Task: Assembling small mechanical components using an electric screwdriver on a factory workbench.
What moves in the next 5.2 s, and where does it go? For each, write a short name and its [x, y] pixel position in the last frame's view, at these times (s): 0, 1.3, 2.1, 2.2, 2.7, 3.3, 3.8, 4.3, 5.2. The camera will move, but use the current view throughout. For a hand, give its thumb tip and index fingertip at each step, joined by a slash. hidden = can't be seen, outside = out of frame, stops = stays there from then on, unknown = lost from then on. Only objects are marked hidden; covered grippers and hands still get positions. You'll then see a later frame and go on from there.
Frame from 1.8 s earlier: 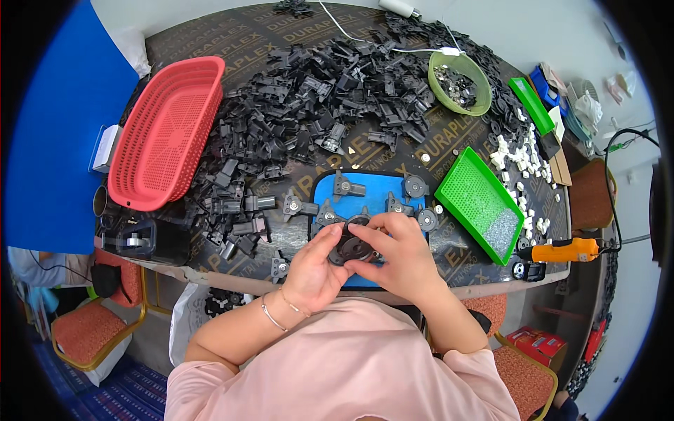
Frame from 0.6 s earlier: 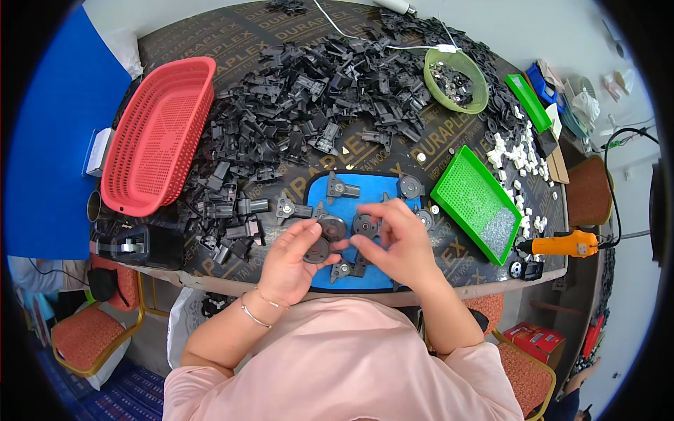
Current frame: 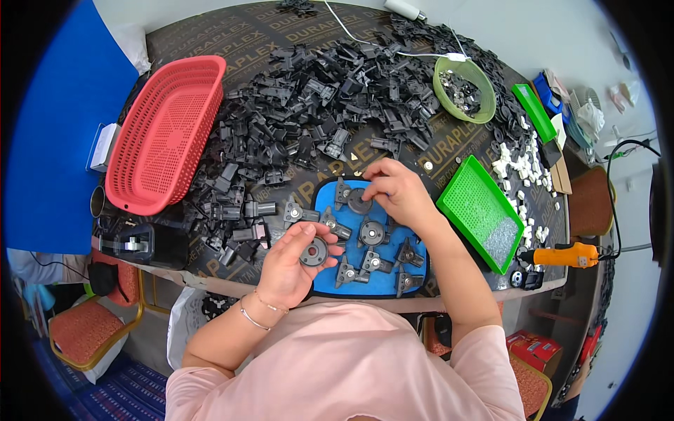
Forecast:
black round plastic disc: [359, 201] [347, 195] stops
black round plastic disc: [313, 252] [300, 243] [308, 240] [310, 242] [323, 240] [329, 227] [330, 225] stops
left hand: [308, 227]/[324, 229] [290, 218]/[307, 222] [281, 212]/[311, 202] [297, 224]/[315, 204] [312, 245]/[294, 187] [294, 227]/[285, 195] [297, 232]/[293, 210] [314, 258]/[308, 233] [303, 270]/[302, 248]
right hand: [376, 197]/[369, 197] [349, 209]/[348, 180] [321, 259]/[305, 223] [323, 261]/[307, 227] [326, 260]/[320, 226] [326, 243]/[334, 213] [328, 241]/[330, 213] [339, 244]/[338, 208] [507, 277]/[521, 274]

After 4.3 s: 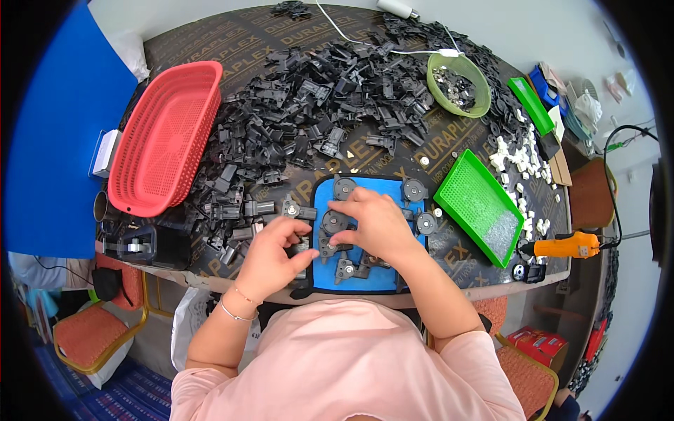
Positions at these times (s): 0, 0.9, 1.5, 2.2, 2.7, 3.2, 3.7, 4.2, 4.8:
black round plastic disc: hidden [514, 268] [519, 275] [464, 266] [350, 241] [336, 251] [373, 251] [371, 256] hidden
black round plastic disc: hidden [513, 270] [519, 277] [464, 269] [350, 246] [334, 254] [309, 242] [309, 243] [341, 261]
left hand: [313, 255]/[306, 230] [302, 267]/[301, 246] [312, 248]/[307, 222] [323, 235]/[330, 207] [329, 237]/[338, 221] [324, 255]/[341, 224] [309, 251]/[315, 210] [306, 249]/[314, 212] [329, 271]/[343, 221]
right hand: [337, 240]/[336, 205] [509, 270]/[524, 267] [510, 278]/[521, 275] [449, 278]/[459, 260] [360, 257]/[357, 241] [347, 271]/[342, 236] [386, 258]/[382, 252] [377, 274]/[377, 261] [346, 280]/[351, 246]

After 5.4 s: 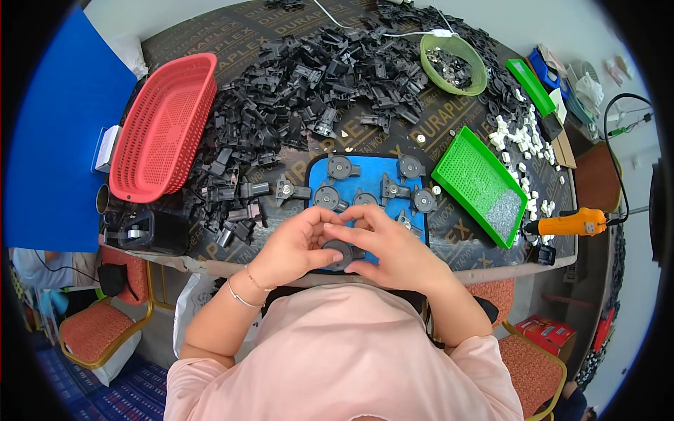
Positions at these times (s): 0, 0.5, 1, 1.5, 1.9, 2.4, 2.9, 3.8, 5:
orange electric screwdriver: [571, 224] [571, 224] [571, 224] [571, 224] [571, 224] [571, 224] [571, 224] [571, 224] [554, 198]
left hand: [338, 255]/[341, 222] [336, 256]/[343, 202] [333, 243]/[328, 199] [318, 233]/[315, 204] [314, 232]/[313, 205] [312, 230]/[312, 206] [313, 232]/[313, 207] [319, 243]/[318, 219] [356, 251]/[365, 225]
right hand: [348, 276]/[330, 232] [351, 276]/[339, 239] [351, 268]/[349, 238] [343, 269]/[351, 241] [343, 274]/[349, 241] [330, 279]/[350, 247] [331, 278]/[346, 238] [354, 271]/[358, 235] [534, 180]/[543, 175]

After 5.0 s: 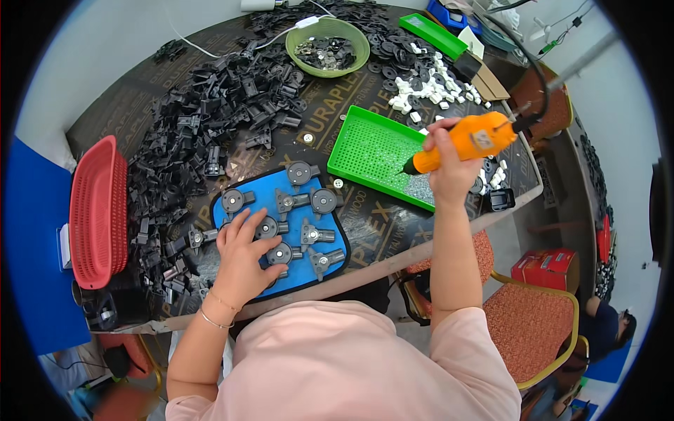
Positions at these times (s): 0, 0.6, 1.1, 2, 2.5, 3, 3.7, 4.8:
orange electric screwdriver: [467, 142] [452, 140] [456, 148] [314, 239] [440, 162] [442, 166] [445, 171] [301, 232]
right hand: [437, 130]/[448, 121] [422, 130]/[434, 124] [436, 133]/[447, 125] [278, 247]/[282, 231] [423, 148]/[435, 139] unknown

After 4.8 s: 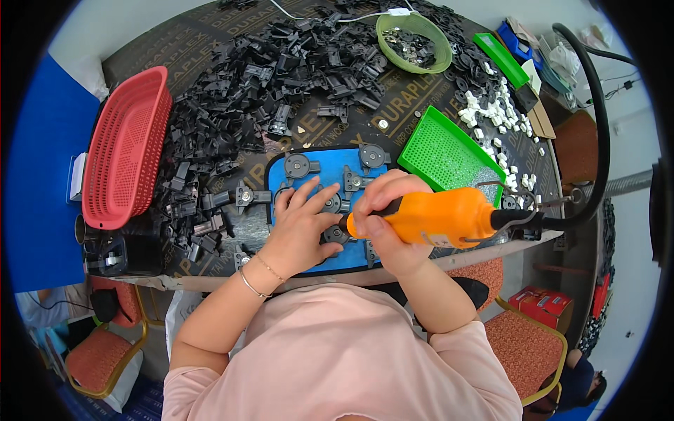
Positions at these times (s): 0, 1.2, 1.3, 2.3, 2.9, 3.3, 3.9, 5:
orange electric screwdriver: [427, 219] [517, 181] [517, 182] [521, 182] [420, 242] [405, 233] [540, 198] [521, 176]
right hand: [359, 218]/[372, 202] [493, 165]/[507, 161] [492, 165]/[507, 161] [500, 167]/[513, 163] [349, 246]/[368, 228] [337, 243]/[348, 227] [523, 180]/[534, 174] [503, 160]/[514, 157]

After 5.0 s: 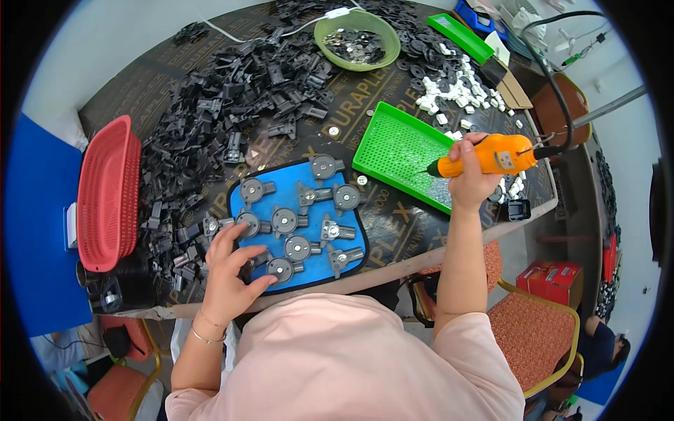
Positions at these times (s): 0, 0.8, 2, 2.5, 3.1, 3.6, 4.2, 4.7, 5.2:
orange electric screwdriver: [488, 157] [467, 169] [522, 209] [500, 205] [514, 219] [481, 200] [457, 183] [459, 178] [358, 258]
green perforated screw tray: [408, 156] [408, 156] [412, 167] [398, 185] [394, 185] [386, 185] stops
left hand: [270, 281]/[261, 251] [278, 290]/[272, 262] [399, 205]/[395, 206] [367, 199]/[366, 202] [414, 221]/[410, 217] [365, 277]/[374, 271] [266, 279]/[257, 263] [289, 286]/[276, 255] [292, 281]/[281, 258]
right hand: [464, 144]/[477, 138] [434, 157]/[446, 149] [505, 191]/[517, 186] [471, 193]/[485, 182] [495, 205]/[506, 191] [449, 185]/[465, 173] [419, 173]/[435, 160] [431, 168]/[444, 156] [298, 272]/[308, 248]

